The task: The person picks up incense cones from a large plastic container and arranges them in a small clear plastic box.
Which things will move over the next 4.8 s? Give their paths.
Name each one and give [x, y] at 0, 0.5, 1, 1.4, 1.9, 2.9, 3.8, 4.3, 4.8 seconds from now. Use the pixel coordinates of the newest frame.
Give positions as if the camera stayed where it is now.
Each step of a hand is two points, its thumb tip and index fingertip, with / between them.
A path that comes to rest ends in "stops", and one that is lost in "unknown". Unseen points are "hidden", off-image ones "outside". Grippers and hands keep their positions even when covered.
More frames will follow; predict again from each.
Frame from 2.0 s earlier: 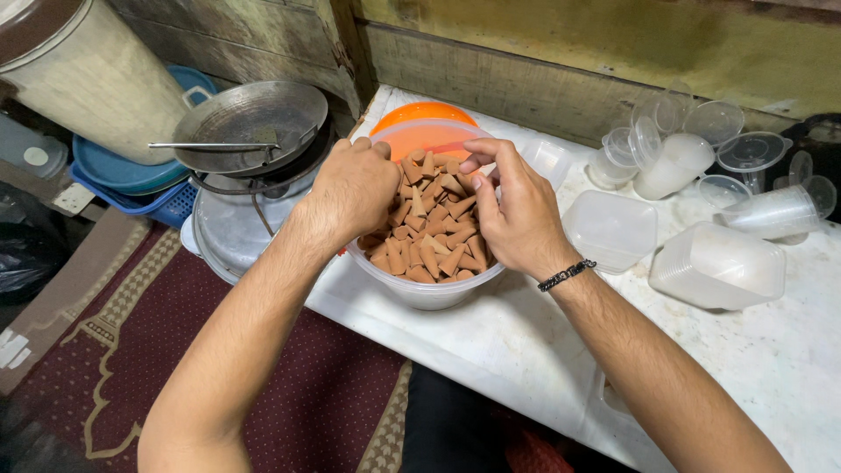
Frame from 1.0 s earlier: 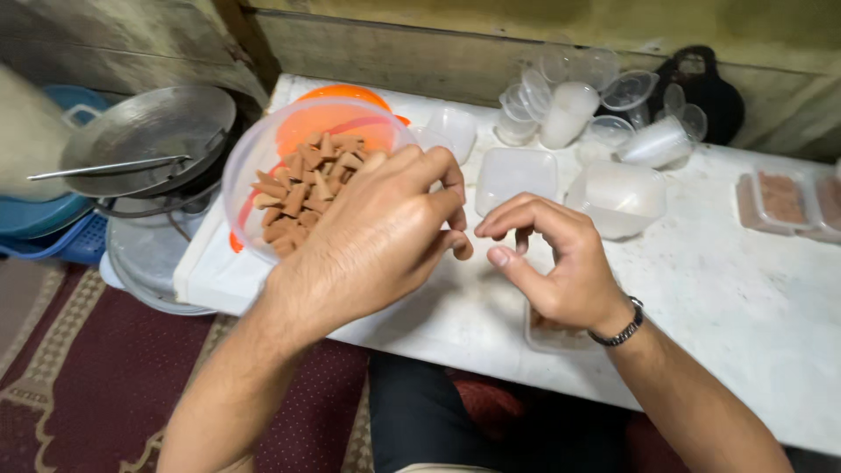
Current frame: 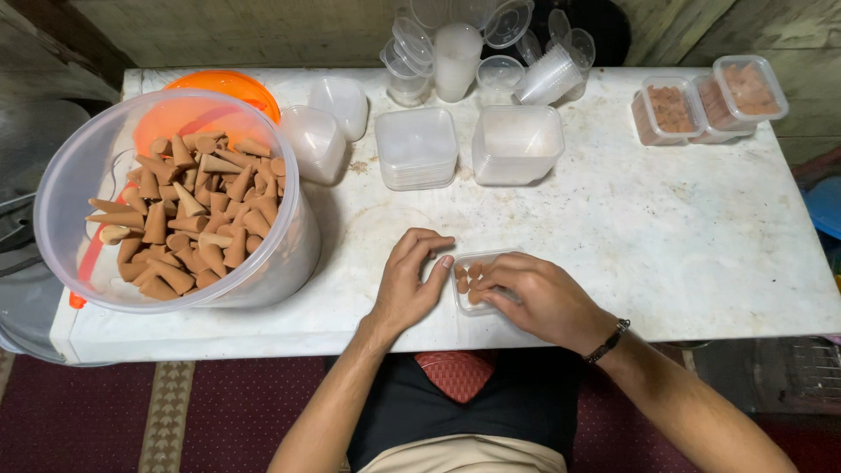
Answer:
brown incense cone: hidden hidden hidden hidden hidden hidden hidden [362, 233] [491, 265]
left hand: [448, 257]/[453, 240] [452, 259]/[455, 244] [452, 258]/[454, 245] [452, 259]/[454, 245] [396, 258]/[399, 239] [150, 163]/[133, 159] [179, 174]/[166, 163] [362, 245]/[358, 235] [493, 274]/[481, 266]
right hand: [481, 297]/[473, 291] [468, 301]/[471, 303] [465, 300]/[468, 299] [469, 294]/[470, 292] [412, 247]/[402, 245] [201, 157]/[176, 152] [200, 154]/[180, 153] [430, 213]/[428, 199] [508, 271]/[508, 261]

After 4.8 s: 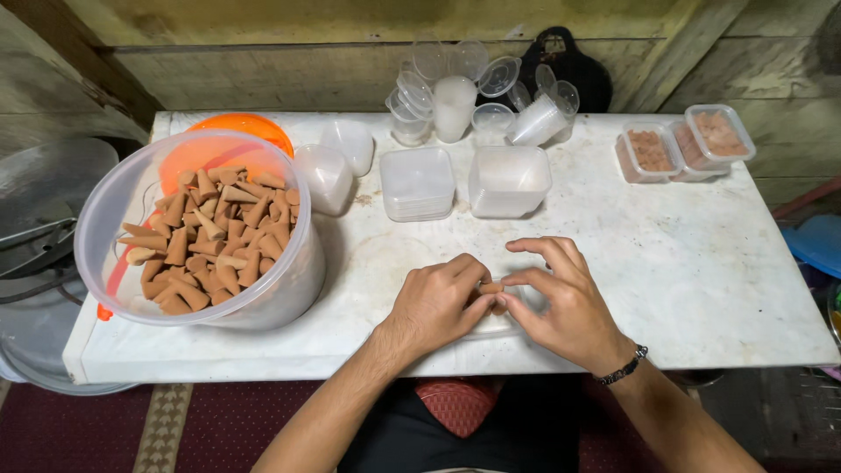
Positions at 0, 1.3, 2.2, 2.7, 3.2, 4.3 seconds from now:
brown incense cone: [490, 288] [486, 322] [479, 324] stops
left hand: [492, 297]/[480, 288] [463, 282]/[463, 265] stops
right hand: [505, 293]/[505, 284] [496, 327]/[497, 321] [485, 329]/[483, 325] [484, 328]/[482, 324] [485, 329]/[481, 324] [496, 328]/[491, 332]

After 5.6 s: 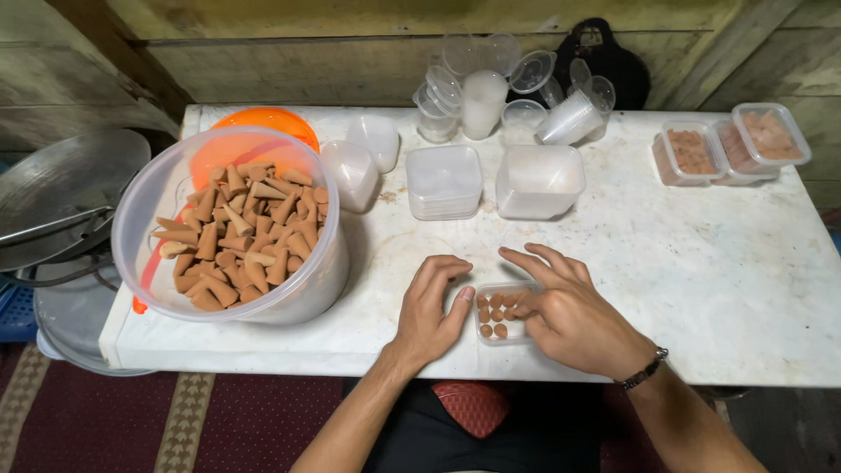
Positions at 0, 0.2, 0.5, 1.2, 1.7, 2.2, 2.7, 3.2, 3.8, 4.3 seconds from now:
left hand: [469, 286]/[472, 268] [445, 313]/[448, 288] [275, 306]/[280, 277] [151, 202]/[156, 184] [199, 201]/[204, 186] [252, 175]/[257, 164] [261, 207]/[245, 196] [265, 228]/[262, 216] [262, 231]/[250, 220] [178, 218]/[173, 204]
right hand: [539, 321]/[515, 316] [527, 310]/[510, 316] [418, 280]/[394, 268] [307, 206]/[259, 205] [312, 207]/[261, 205] [315, 199]/[275, 185] stops

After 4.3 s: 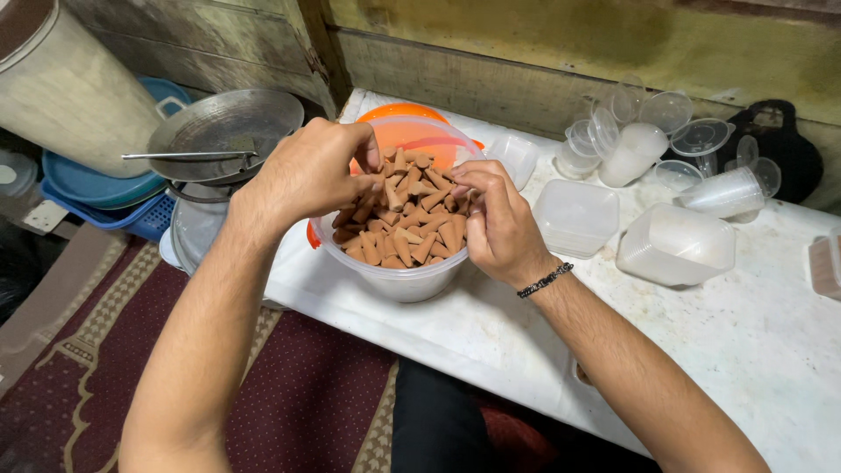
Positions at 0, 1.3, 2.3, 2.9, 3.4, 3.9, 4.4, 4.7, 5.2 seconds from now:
brown incense cone: [373, 181] [628, 354] [602, 386] stops
left hand: [367, 181]/[366, 168] [607, 338]/[615, 301] [602, 348]/[610, 320] [605, 348]/[610, 320] [606, 348]/[612, 323] [608, 348]/[613, 324] [606, 343]/[608, 320] [598, 342]/[606, 315] [446, 217]/[449, 194]
right hand: [483, 202]/[458, 181] [668, 364]/[667, 354] [623, 390]/[621, 388] [641, 393]/[634, 385] [651, 404]/[627, 392] [646, 408]/[625, 390] [654, 409]/[632, 390] [643, 379]/[627, 371] [536, 248]/[510, 237]

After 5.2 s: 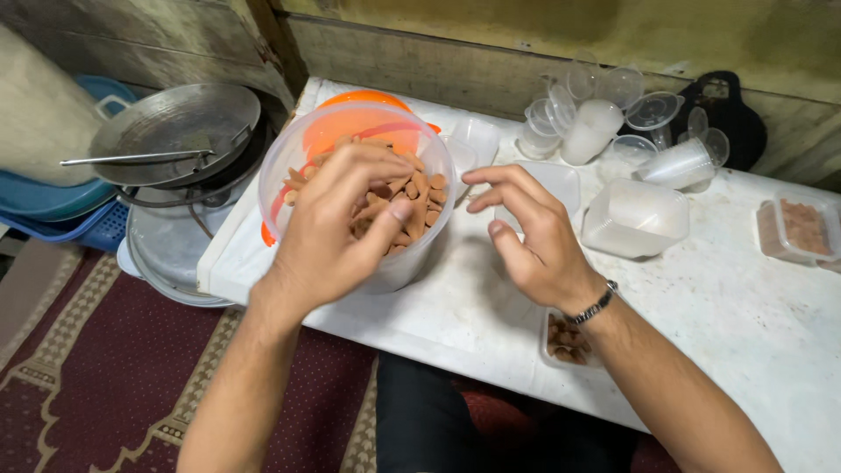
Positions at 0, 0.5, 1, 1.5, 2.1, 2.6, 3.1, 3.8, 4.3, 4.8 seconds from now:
brown incense cone: hidden hidden hidden hidden hidden hidden [332, 199] [483, 272] [603, 329] [637, 333]
left hand: [405, 197]/[407, 174] [339, 202]/[348, 192] [364, 239]/[363, 236] [365, 249]/[356, 241] [362, 244]/[351, 239] [351, 222]/[341, 221] [322, 195]/[319, 191] [395, 178]/[392, 172] [606, 325]/[595, 318] [584, 302]/[587, 277]
right hand: [500, 224]/[474, 215] [414, 144]/[400, 122] [407, 152]/[395, 131] [406, 155]/[393, 131] [406, 155]/[393, 131] [406, 155]/[393, 132] [407, 156]/[394, 132] [470, 180]/[460, 160] [610, 333]/[613, 327] [640, 342]/[635, 322]

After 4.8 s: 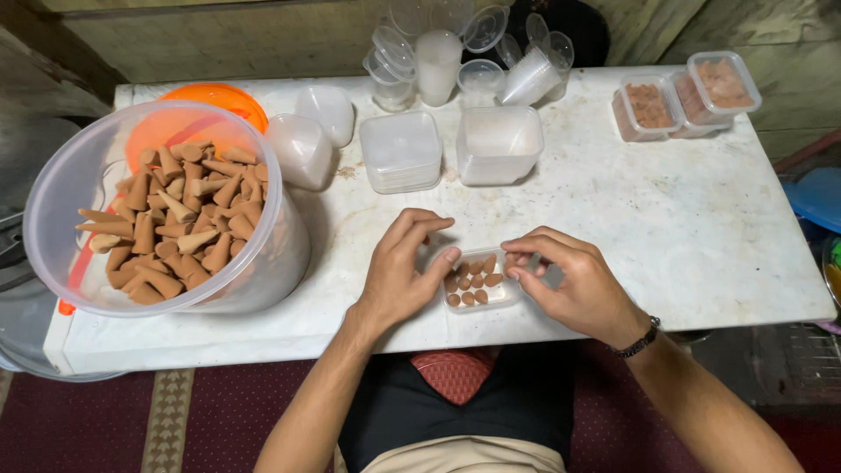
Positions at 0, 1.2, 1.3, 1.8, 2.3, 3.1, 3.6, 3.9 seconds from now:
brown incense cone: [510, 263] [498, 293] stops
left hand: [456, 250]/[453, 224] [445, 265]/[452, 236] stops
right hand: [516, 271]/[504, 253] [505, 298]/[503, 300] [507, 297]/[503, 299] [503, 299]/[501, 296] [505, 297]/[503, 297] [501, 297]/[500, 295] [504, 299]/[501, 294] [508, 298]/[505, 292]

